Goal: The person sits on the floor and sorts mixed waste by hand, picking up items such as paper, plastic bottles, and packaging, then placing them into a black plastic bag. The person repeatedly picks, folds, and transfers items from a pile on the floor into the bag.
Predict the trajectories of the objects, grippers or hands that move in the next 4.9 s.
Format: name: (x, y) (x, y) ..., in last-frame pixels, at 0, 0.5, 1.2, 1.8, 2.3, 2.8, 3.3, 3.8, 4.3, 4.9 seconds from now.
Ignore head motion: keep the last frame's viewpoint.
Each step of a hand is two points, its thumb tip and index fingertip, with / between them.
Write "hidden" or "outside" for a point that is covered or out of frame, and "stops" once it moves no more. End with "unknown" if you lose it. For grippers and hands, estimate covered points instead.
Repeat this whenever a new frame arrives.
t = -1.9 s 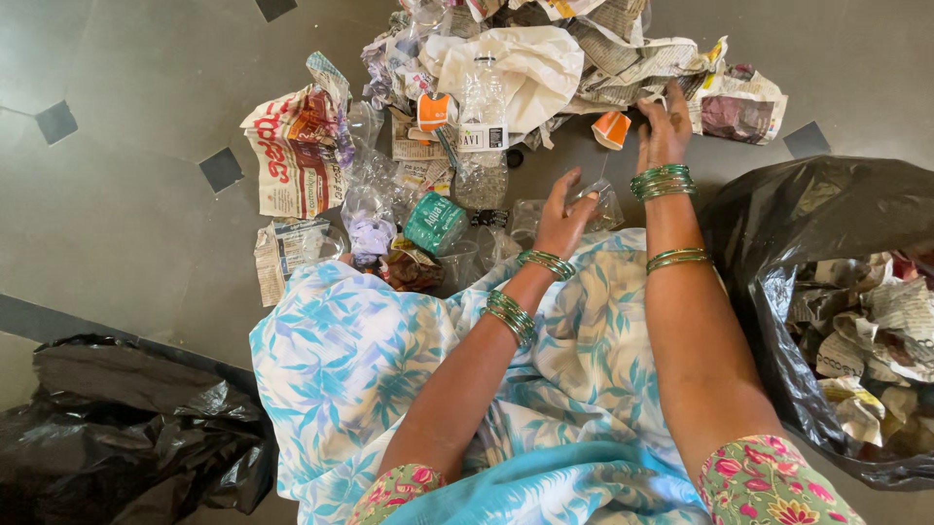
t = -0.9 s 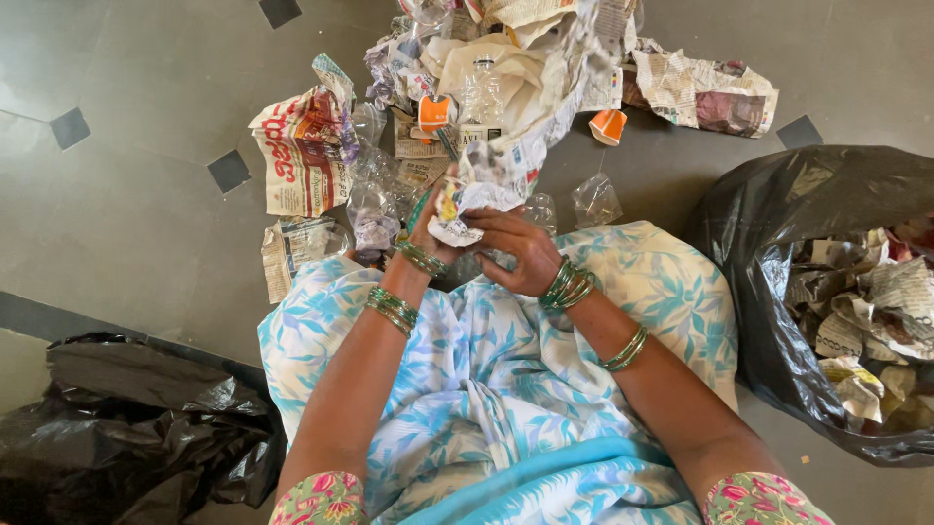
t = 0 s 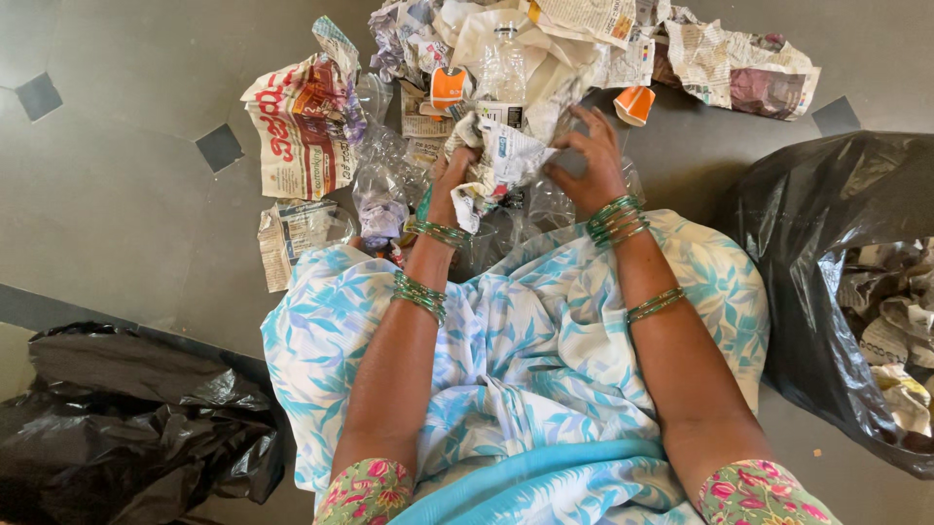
large newspaper sheet: (504, 153) (516, 143) (535, 138) (568, 155) (506, 171) (523, 179) (525, 191) (514, 185) (501, 196) (491, 206)
left hand: (468, 154)/(475, 147) (438, 139)/(444, 128) (442, 140)/(431, 110) (535, 194)/(522, 160) (499, 163)/(491, 131) (500, 169)/(525, 160) (508, 161)/(536, 165) (529, 175)/(535, 170) (500, 179)/(515, 165) (457, 166)/(527, 164)
right hand: (551, 169)/(559, 144) (569, 146)/(593, 130) (640, 109)/(634, 115) (625, 119)/(626, 117) (517, 182)/(521, 141) (528, 160)/(530, 155) (532, 161)/(529, 152) (527, 164)/(513, 157) (483, 210)/(476, 177) (478, 203)/(483, 186)

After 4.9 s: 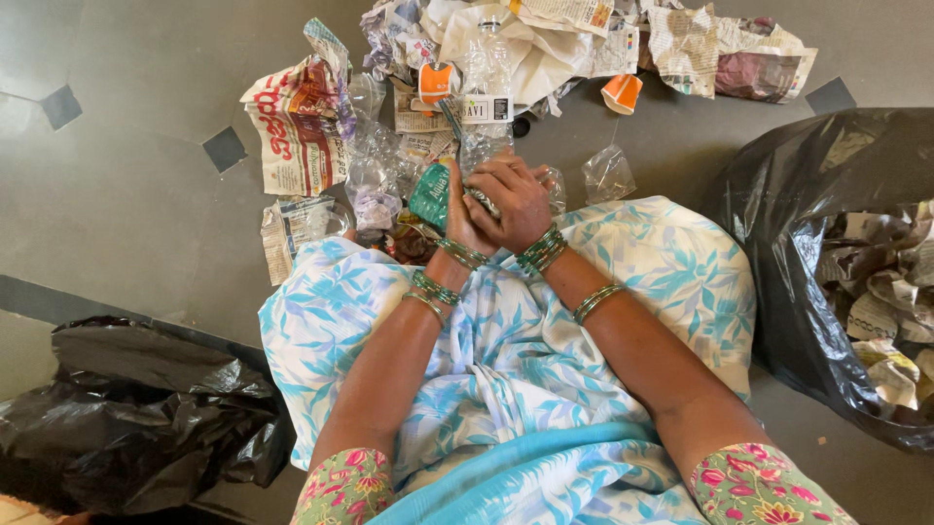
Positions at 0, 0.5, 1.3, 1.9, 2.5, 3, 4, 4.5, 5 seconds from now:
large newspaper sheet: (482, 200) (504, 190) (505, 183) (496, 160) (518, 184) (491, 169) (488, 142) (499, 138) (501, 145)
left hand: (446, 159)/(518, 155) (478, 161)/(535, 162) (486, 154)/(510, 151) (472, 142)/(509, 140) (498, 160)/(543, 160) (470, 146)/(499, 147) (458, 137)/(478, 122) (497, 143)/(489, 123) (486, 142)/(495, 135)
right hand: (468, 197)/(472, 179) (493, 172)/(498, 180) (491, 179)/(496, 158) (480, 180)/(486, 147) (506, 155)/(514, 170) (480, 178)/(485, 145) (483, 175)/(501, 113) (492, 170)/(515, 106) (502, 162)/(514, 126)

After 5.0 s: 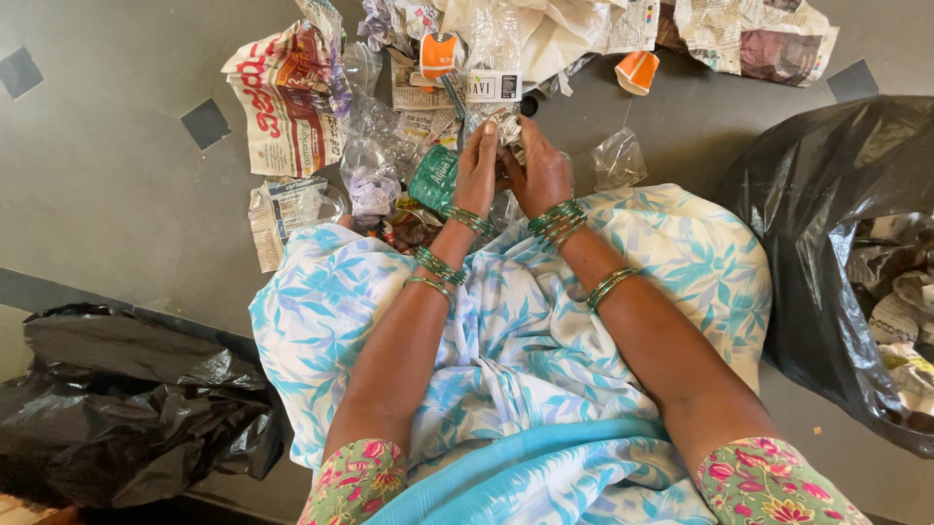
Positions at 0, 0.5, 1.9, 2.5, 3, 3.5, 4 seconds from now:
large newspaper sheet: (505, 133) (503, 137) (718, 189) outside (853, 260) (819, 270) outside
black plastic bag of paper waste: (843, 262) (843, 262) (843, 262) (843, 262) outside outside outside
left hand: (490, 128)/(499, 122) (504, 145)/(494, 111) (679, 200)/(672, 130) (809, 380)/(900, 349) (851, 394)/(869, 394) (839, 396)/(865, 393) (833, 386)/(864, 381)
right hand: (506, 150)/(519, 113) (498, 162)/(514, 103) (670, 200)/(738, 152) outside (837, 289)/(845, 274) (800, 293)/(811, 246) outside

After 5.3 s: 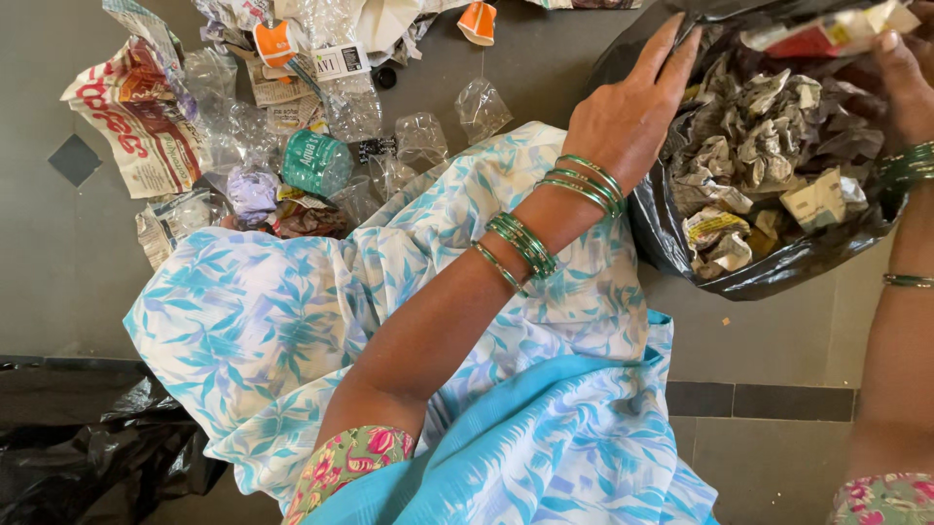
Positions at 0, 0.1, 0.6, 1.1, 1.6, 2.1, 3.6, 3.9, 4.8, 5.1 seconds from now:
black plastic bag of paper waste: (766, 143) (766, 141) (735, 139) (716, 130) (746, 148) (754, 154) (752, 132) (758, 149) (751, 144) (754, 139)
red and yellow carton piece: (832, 34) (811, 33) (766, 56) (731, 74) (702, 89) (748, 66) stops
left hand: (643, 104)/(687, 26) (653, 112)/(685, 8) (674, 126)/(703, 13) (624, 152)/(689, 102) (628, 154)/(657, 83) (639, 144)/(663, 28) (739, 295)/(753, 276) (762, 349)/(773, 344) (748, 369)/(736, 367) (735, 343)/(729, 342)
right hand: (854, 56)/(878, 26) (815, 67)/(848, 37) (668, 176)/(673, 76) (628, 165)/(648, 94) (671, 208)/(705, 109) (793, 100)/(904, 35) (715, 154)/(730, 103) (790, 251)/(810, 148) (686, 231)/(694, 190) (712, 228)/(722, 176)

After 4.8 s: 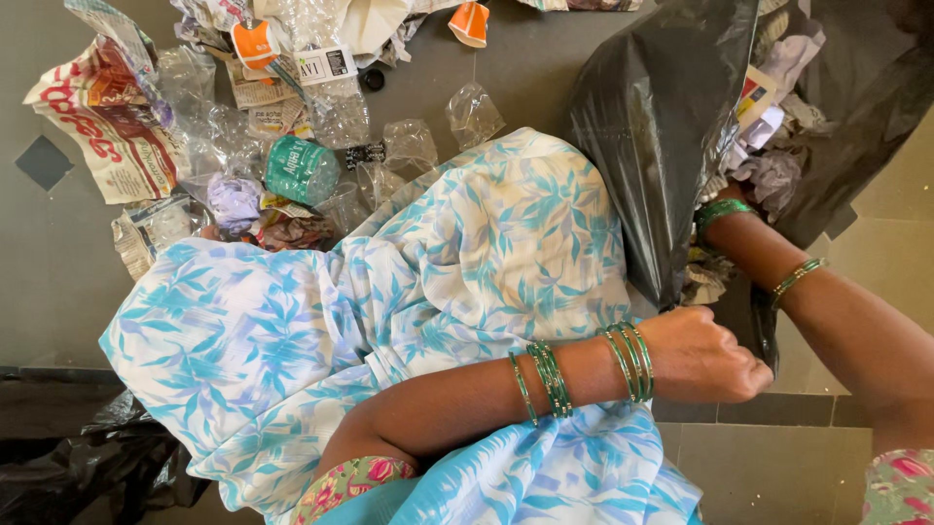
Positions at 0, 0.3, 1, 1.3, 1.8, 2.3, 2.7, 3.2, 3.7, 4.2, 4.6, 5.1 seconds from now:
small newspaper piece: outside outside outside outside outside outside outside (393, 78) (315, 156) (318, 125) (325, 145) (326, 142)
black plastic bag of paper waste: (737, 153) (739, 149) (724, 146) (706, 145) (657, 149) stops
left hand: (737, 375)/(725, 372) (724, 349)/(719, 348) (667, 274)/(671, 275) (657, 253)/(674, 242) (506, 133)/(499, 101) (477, 66)/(491, 60) (469, 86)/(481, 80) (374, 85)/(411, 78) (290, 138)/(330, 140) (327, 126)/(341, 134) (294, 116)/(359, 108) (330, 135)/(359, 127)
right hand: (673, 236)/(681, 197) (698, 233)/(708, 183) (672, 237)/(669, 144) (690, 192)/(714, 121) (475, 82)/(470, 52) (532, 23)/outside (527, 26)/(536, 18) (411, 107)/(407, 69) (318, 190)/(321, 156) (325, 136)/(315, 112) (315, 154)/(320, 152) (308, 145)/(300, 123)

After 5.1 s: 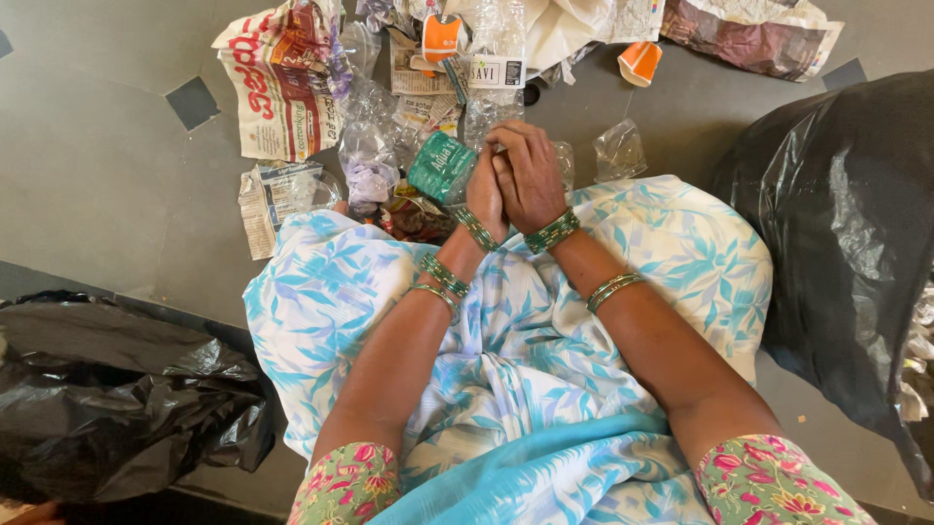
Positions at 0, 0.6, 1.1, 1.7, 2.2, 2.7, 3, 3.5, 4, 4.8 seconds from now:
small newspaper piece: (499, 155) (489, 160) (530, 155) (540, 166) (773, 212) outside outside hidden hidden hidden
orange paper cup: (638, 63) (638, 63) (638, 63) (638, 63) (638, 63) (638, 63) (638, 63) (638, 63) (611, 69) (492, 168)
left hand: (487, 144)/(514, 141) (473, 132)/(515, 117) (514, 158)/(538, 147) (546, 190)/(560, 176) (752, 234)/(760, 207) outside outside (617, 164)/(626, 148) (589, 143)/(588, 127) (485, 183)/(486, 155)
right hand: (496, 158)/(494, 135) (492, 164)/(483, 132) (526, 127)/(530, 135) (558, 149)/(546, 159) (830, 197)/(818, 174) outside outside (643, 114)/(637, 84) (613, 94)/(620, 62) (501, 177)/(511, 151)

